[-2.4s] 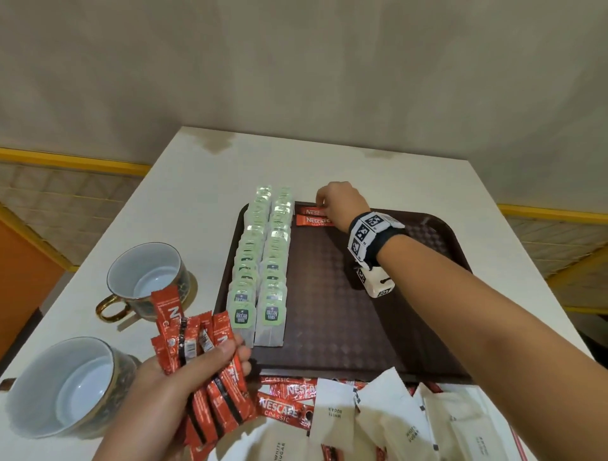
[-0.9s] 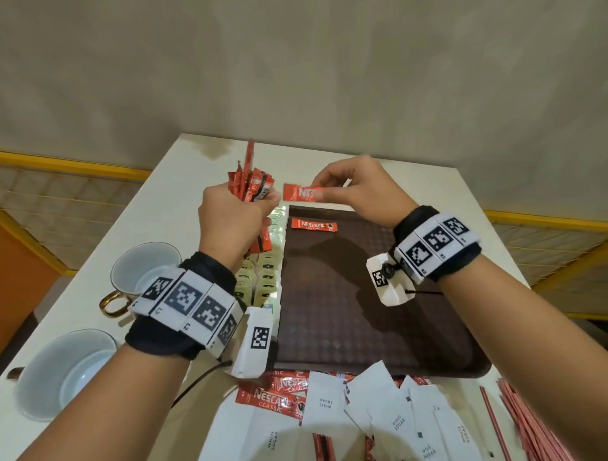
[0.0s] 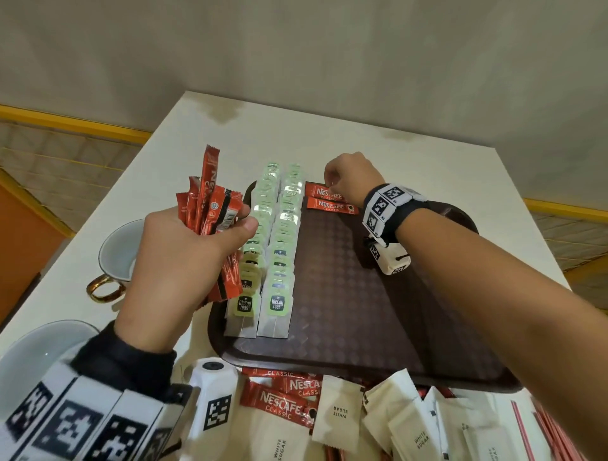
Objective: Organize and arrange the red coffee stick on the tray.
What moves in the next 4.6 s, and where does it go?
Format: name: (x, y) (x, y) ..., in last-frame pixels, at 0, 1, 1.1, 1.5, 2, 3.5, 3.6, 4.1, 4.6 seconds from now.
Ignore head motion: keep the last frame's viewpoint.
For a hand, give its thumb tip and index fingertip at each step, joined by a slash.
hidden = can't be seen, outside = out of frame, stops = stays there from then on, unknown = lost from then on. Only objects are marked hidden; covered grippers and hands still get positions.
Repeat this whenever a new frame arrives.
bunch of red coffee sticks: (213, 226) (210, 237) (208, 238) (206, 244) (208, 255) (224, 293) (218, 291) (229, 274) (262, 283)
red Nescafe coffee stick: (332, 205) (334, 215) (331, 198) (323, 198) (330, 203) (327, 203) (318, 202) (318, 207) (330, 210)
left hand: (251, 216)/(246, 206) (245, 230)/(240, 221) (244, 231)/(240, 221) (242, 235)/(238, 227) (243, 229)/(242, 229) (247, 260)/(252, 243) (242, 258)/(249, 242) (243, 245)/(254, 233) (289, 260)/(291, 244)
right hand: (336, 188)/(328, 189) (343, 221)/(341, 211) (342, 208)/(342, 202) (331, 196)/(326, 188) (341, 181)/(337, 169) (298, 220)/(323, 203) (299, 214)/(324, 195) (330, 206)/(320, 198) (318, 279)/(318, 283)

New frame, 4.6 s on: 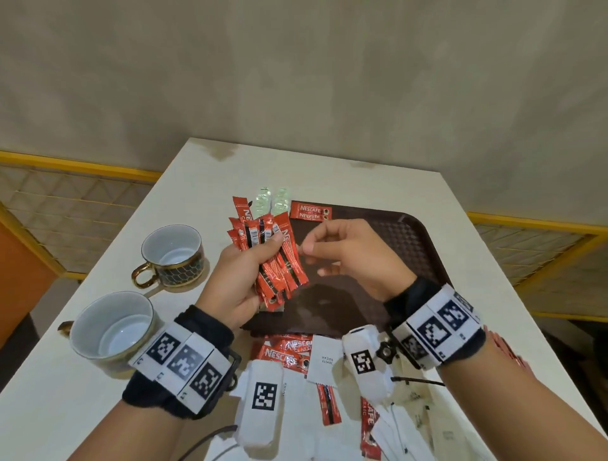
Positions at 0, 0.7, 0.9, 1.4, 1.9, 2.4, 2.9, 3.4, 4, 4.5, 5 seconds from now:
bunch of red coffee sticks: (265, 255) (270, 254) (271, 256) (269, 257) (258, 268) (255, 276) (263, 258) (262, 255) (222, 264) (213, 265) (211, 268)
red Nescafe coffee stick: hidden (307, 261) (309, 261) (302, 285) (301, 256) (308, 271) (327, 275) (316, 271) (310, 221) (306, 221) (301, 222)
left hand: (283, 235)/(283, 228) (290, 238)/(292, 225) (290, 239)/(294, 226) (296, 245)/(288, 229) (281, 247)/(282, 235) (291, 262)/(290, 249) (304, 243)/(297, 233) (291, 253)/(285, 243) (251, 257)/(243, 243) (242, 258)/(233, 243) (240, 262)/(235, 250)
right hand: (303, 246)/(303, 248) (309, 250)/(300, 259) (308, 248)/(298, 256) (299, 276)/(284, 276) (319, 267)/(317, 267) (324, 282)/(321, 272) (326, 265)/(328, 271) (308, 272)/(306, 255) (318, 228)/(318, 218) (315, 225)/(314, 214) (311, 229)/(309, 216)

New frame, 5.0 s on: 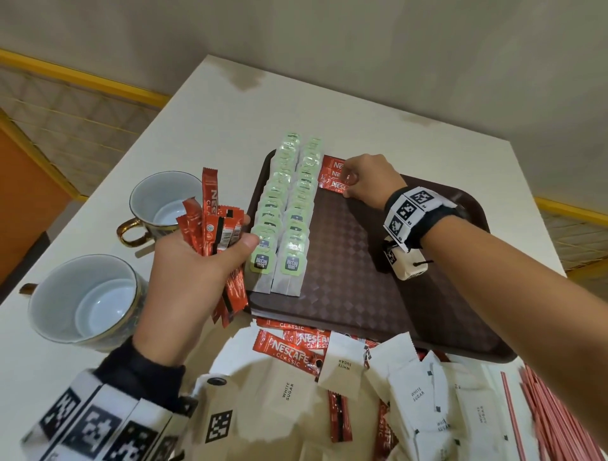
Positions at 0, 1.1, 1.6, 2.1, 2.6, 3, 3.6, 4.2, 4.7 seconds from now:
bunch of red coffee sticks: (215, 242) (317, 249) (319, 271) (338, 378) (307, 375) (299, 346) (296, 359) (235, 323) (244, 319)
red Nescafe coffee stick: (334, 185) (345, 194) stops
red Nescafe coffee stick: hidden hidden hidden (346, 392) (362, 399) (464, 348) (347, 284) (345, 199) (346, 203)
left hand: (253, 237)/(248, 221) (331, 211)/(354, 223) (358, 231)/(370, 236) (415, 373)/(414, 347) (390, 384)/(447, 386) (371, 341)/(393, 320) (379, 328)/(373, 317) (273, 290)/(288, 282) (287, 284)/(299, 279)
right hand: (344, 194)/(343, 177) (355, 258)/(351, 261) (365, 292)/(365, 299) (395, 300)/(380, 244) (415, 310)/(413, 302) (580, 343)/(569, 336) (376, 240)/(372, 238) (331, 188)/(325, 185) (329, 196)/(324, 195)

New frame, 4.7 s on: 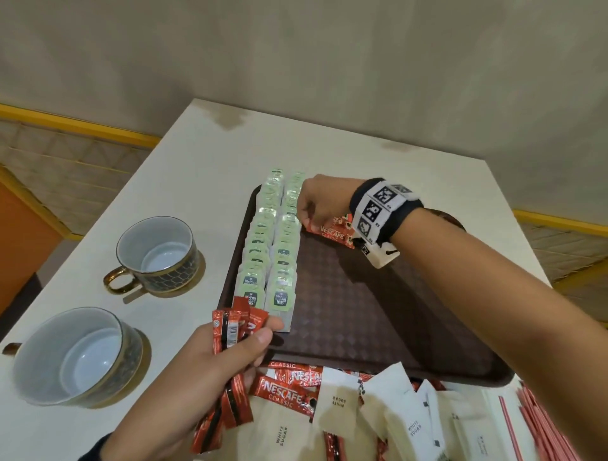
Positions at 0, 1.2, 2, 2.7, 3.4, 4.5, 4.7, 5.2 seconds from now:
bunch of red coffee sticks: (231, 366) (236, 382) (226, 384) (224, 360) (281, 307) (328, 290) (321, 296) (301, 305)
red Nescafe coffee stick: (332, 234) (322, 234) (318, 240) (319, 233) (324, 236) stops
red Nescafe coffee stick: hidden hidden hidden hidden (303, 315) (372, 303) (361, 305) (377, 339)
left hand: (272, 327)/(285, 319) (278, 334)/(284, 323) (261, 339)/(273, 321) (256, 321)/(277, 322) (291, 241)/(316, 270) (388, 324)/(363, 295) (370, 339)/(357, 301) (341, 325)/(336, 296)
right hand: (315, 228)/(310, 227) (332, 239)/(332, 227) (321, 237)/(333, 240) (326, 234)/(325, 219) (303, 324)/(309, 307) (400, 294)/(384, 306) (390, 312)/(384, 298) (424, 328)/(415, 317)

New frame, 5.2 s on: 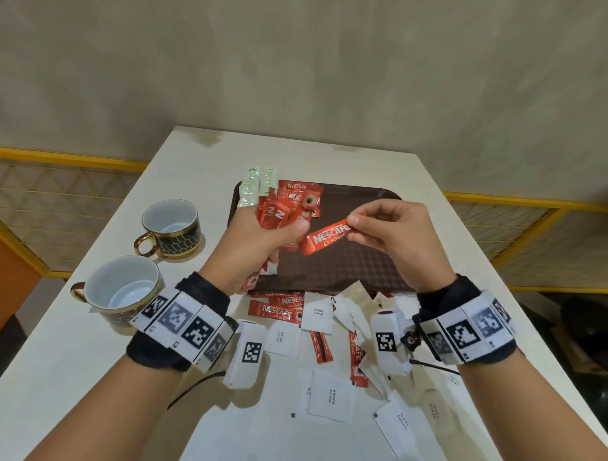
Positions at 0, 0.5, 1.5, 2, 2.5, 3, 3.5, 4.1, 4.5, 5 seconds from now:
bunch of red coffee sticks: (280, 219) (284, 224) (290, 234) (218, 247) (215, 254) (209, 259) (208, 263) (205, 265) stops
red Nescafe coffee stick: (330, 235) (342, 226) (316, 245) (300, 212) (298, 217) (291, 217) (291, 213) (291, 214) (291, 213) (297, 216)
left hand: (305, 222)/(302, 215) (309, 235)/(310, 230) (322, 255)/(313, 232) (251, 251)/(247, 242) (243, 254)/(241, 252) (237, 257)/(236, 257) (235, 261)/(235, 262) stops
right hand: (354, 219)/(350, 218) (367, 218)/(364, 210) (329, 226)/(334, 225) (316, 215)/(318, 211) (306, 214)/(314, 206) (305, 221)/(302, 224) (307, 213)/(306, 214) (300, 217)/(296, 208) (302, 226)/(303, 216) (283, 205)/(295, 204)

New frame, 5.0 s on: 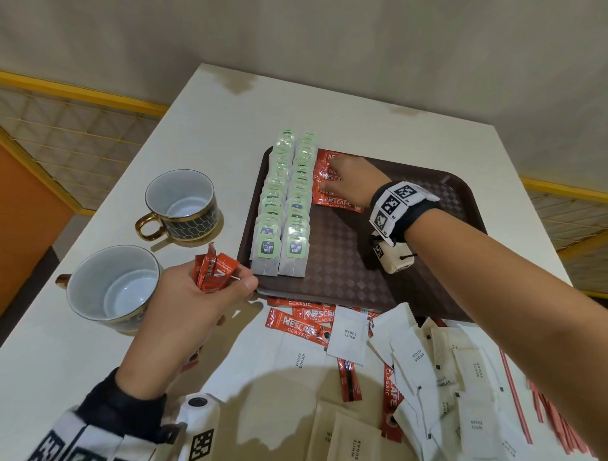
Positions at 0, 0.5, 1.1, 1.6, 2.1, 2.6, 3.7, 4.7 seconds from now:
bunch of red coffee sticks: (214, 271) (212, 274) (219, 281) (287, 244) (298, 238) (274, 245) (280, 263) (288, 257)
red Nescafe coffee stick: hidden hidden hidden hidden (313, 246) (351, 250) (357, 262) (338, 251)
left hand: (251, 271)/(250, 273) (248, 273)/(248, 277) (247, 251)/(252, 264) (289, 202)/(311, 211) (291, 220)/(328, 227) (286, 214)/(299, 216) (312, 232)/(312, 230) (317, 230)/(310, 218)
right hand: (320, 184)/(336, 183) (312, 184)/(327, 184) (319, 205)/(326, 165) (293, 274)/(310, 272) (314, 268)/(330, 268) (371, 262)/(367, 259) (348, 267)/(338, 266) (331, 276)/(332, 257)

